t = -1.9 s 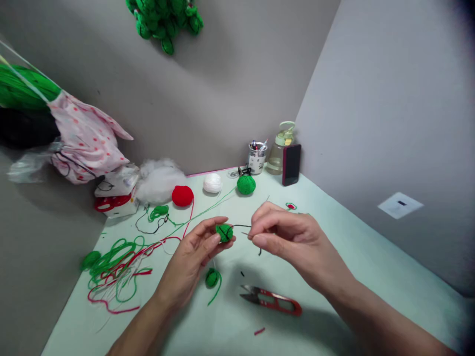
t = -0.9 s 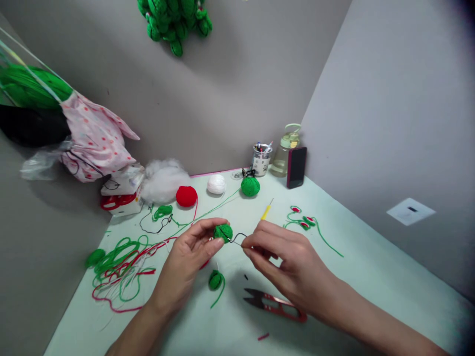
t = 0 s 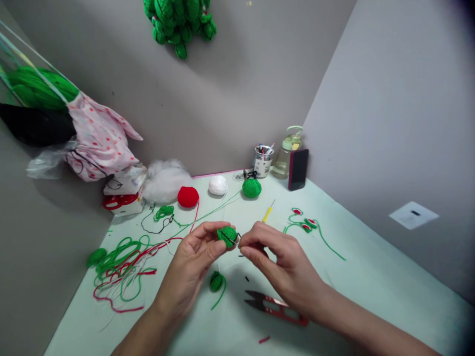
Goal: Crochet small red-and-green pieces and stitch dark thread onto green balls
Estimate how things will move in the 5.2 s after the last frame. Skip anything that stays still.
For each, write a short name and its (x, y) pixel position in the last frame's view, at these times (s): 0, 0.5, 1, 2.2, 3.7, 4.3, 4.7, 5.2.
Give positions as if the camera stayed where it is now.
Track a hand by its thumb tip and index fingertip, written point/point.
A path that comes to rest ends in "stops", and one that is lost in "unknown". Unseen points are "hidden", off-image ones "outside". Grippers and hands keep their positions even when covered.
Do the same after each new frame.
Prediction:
green crocheted ball with dark stitches: (228, 237) (231, 239) (230, 240) (231, 241) (228, 243) (228, 249) (228, 245) (228, 244)
sewing needle: (237, 244) hidden hidden (255, 218) (245, 227) (241, 232) (245, 228) hidden
short black thread: (238, 236) (240, 237) (241, 238) (242, 247) (242, 254) (245, 266) (243, 252) (243, 243)
left hand: (229, 238)/(228, 226) (232, 243)/(230, 229) (236, 247)/(231, 232) (230, 242)/(240, 235) (233, 240)/(233, 253) (241, 249)/(243, 256) (231, 241)/(230, 251) (230, 239)/(231, 249)
right hand: (244, 246)/(243, 258) (243, 243)/(243, 253) (244, 247)/(239, 253) (251, 228)/(257, 233) (242, 239)/(249, 245) (239, 242)/(247, 249) (243, 238)/(251, 245) (252, 228)/(255, 235)

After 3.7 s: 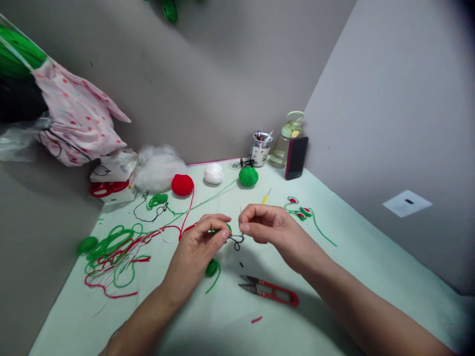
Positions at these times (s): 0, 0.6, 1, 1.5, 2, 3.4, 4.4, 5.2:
green crocheted ball with dark stitches: (223, 230) (223, 236) (223, 232) (223, 231) (222, 227) (226, 227) (232, 233) (234, 236)
sewing needle: (240, 214) (237, 218) (241, 215) hidden hidden (240, 228) (244, 234) hidden
short black thread: (237, 240) (240, 253) (238, 238) (238, 230) (237, 224) (241, 236) (246, 241) (248, 245)
left hand: (228, 227)/(228, 240) (236, 236)/(238, 243) (226, 228)/(225, 238) (225, 226)/(226, 236) (226, 229)/(231, 227) (228, 230)/(226, 212) (235, 240)/(234, 224) (239, 244)/(236, 228)
right hand: (238, 226)/(245, 231) (234, 228)/(242, 236) (238, 225)/(246, 232) (248, 214)/(251, 221) (257, 208)/(260, 216) (256, 228)/(247, 236) (250, 227)/(249, 242) (247, 231)/(250, 241)

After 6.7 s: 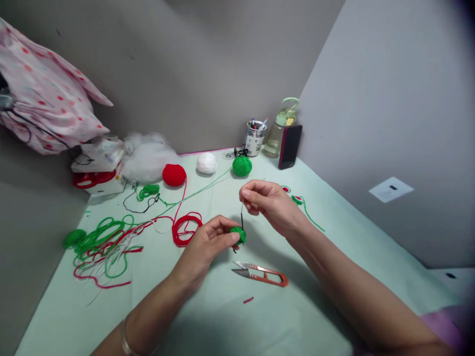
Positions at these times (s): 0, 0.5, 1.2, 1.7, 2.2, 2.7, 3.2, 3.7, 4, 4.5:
green crocheted ball with dark stitches: (237, 235) (236, 233) (238, 238) (223, 224) (225, 232) (228, 230) (224, 226) (216, 210) (215, 208) (219, 213)
sewing needle: (242, 205) (242, 201) (244, 199) (237, 189) (232, 198) (229, 204) (232, 200) (228, 200) (227, 212) (229, 216)
short black thread: (242, 220) (242, 221) (239, 216) (230, 208) (231, 216) (233, 224) (228, 215) (229, 208) (226, 210) (227, 215)
left hand: (242, 233)/(239, 229) (238, 232)/(239, 226) (242, 231)/(240, 231) (224, 215)/(228, 211) (229, 220)/(226, 214) (234, 224)/(237, 225) (225, 216)/(229, 219) (213, 207)/(211, 198) (213, 207)/(212, 200) (220, 216)/(214, 205)
right hand: (239, 191)/(243, 199) (236, 196)/(238, 202) (242, 188)/(243, 192) (234, 200)/(237, 203) (230, 208)/(236, 214) (227, 215)/(234, 220) (229, 208)/(234, 216) (248, 206)/(234, 207) (246, 213)/(235, 220) (235, 214)/(230, 221)

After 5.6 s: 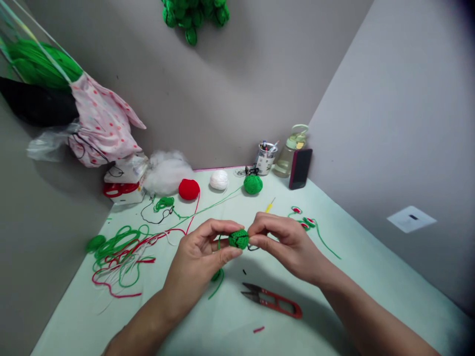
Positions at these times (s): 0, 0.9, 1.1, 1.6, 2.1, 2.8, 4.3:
green crocheted ball with dark stitches: (239, 239) (246, 253) (249, 254) (246, 250) (263, 301) (240, 279) (245, 282)
orange thread snips: (272, 301) (272, 301) (272, 301) (272, 301) (272, 301) (272, 301) (285, 291)
sewing needle: hidden (247, 233) (250, 223) hidden hidden hidden hidden
short black thread: (252, 248) (248, 243) (251, 243) (253, 240) (270, 291) (256, 253) (242, 256)
left hand: (243, 247)/(240, 233) (252, 255)/(243, 249) (252, 250)/(248, 250) (246, 241)/(245, 244) (265, 295)/(260, 287) (241, 276)/(245, 262) (249, 287)/(243, 256)
right hand: (248, 234)/(254, 248) (243, 220)/(247, 226) (247, 212)/(250, 223) (259, 232)/(244, 221) (278, 268)/(280, 284) (272, 266)/(274, 266) (288, 314)/(270, 297)

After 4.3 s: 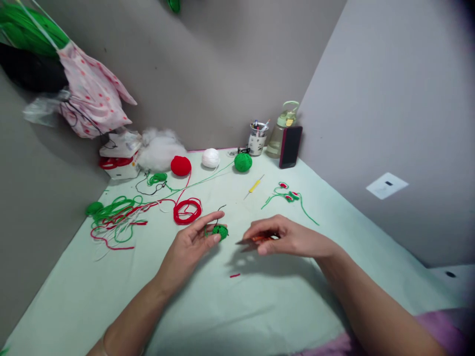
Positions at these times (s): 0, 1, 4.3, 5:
green crocheted ball with dark stitches: (220, 232) (233, 236) hidden (221, 193)
orange thread snips: (256, 239) (263, 275) stops
short black thread: (220, 212) hidden (175, 232) (175, 232)
long black thread: (149, 188) (149, 188) (156, 188) (237, 241)
left hand: (222, 233)/(222, 214) (232, 237)/(233, 251) (154, 187)/(153, 182) (227, 232)/(227, 236)
right hand: (252, 251)/(242, 244) (229, 245)/(226, 238) (199, 207)/(200, 199) (229, 229)/(228, 234)

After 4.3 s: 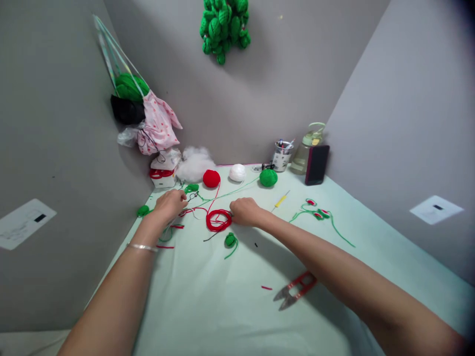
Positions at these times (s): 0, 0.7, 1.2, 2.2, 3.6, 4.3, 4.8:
long black thread: (191, 197) (274, 250) (266, 228) (278, 204) (293, 211) (241, 219) (249, 220)
left hand: (191, 196)/(190, 191) (262, 240)/(263, 244) (250, 229)/(251, 232) (240, 226)/(238, 237) (240, 212)/(236, 220) (211, 189)/(212, 189) unknown
right hand: (229, 217)/(229, 209) (268, 236)/(266, 242) (278, 232)/(278, 235) (302, 199)/(299, 201) (394, 216)/(389, 227) (228, 200)/(230, 206) unknown

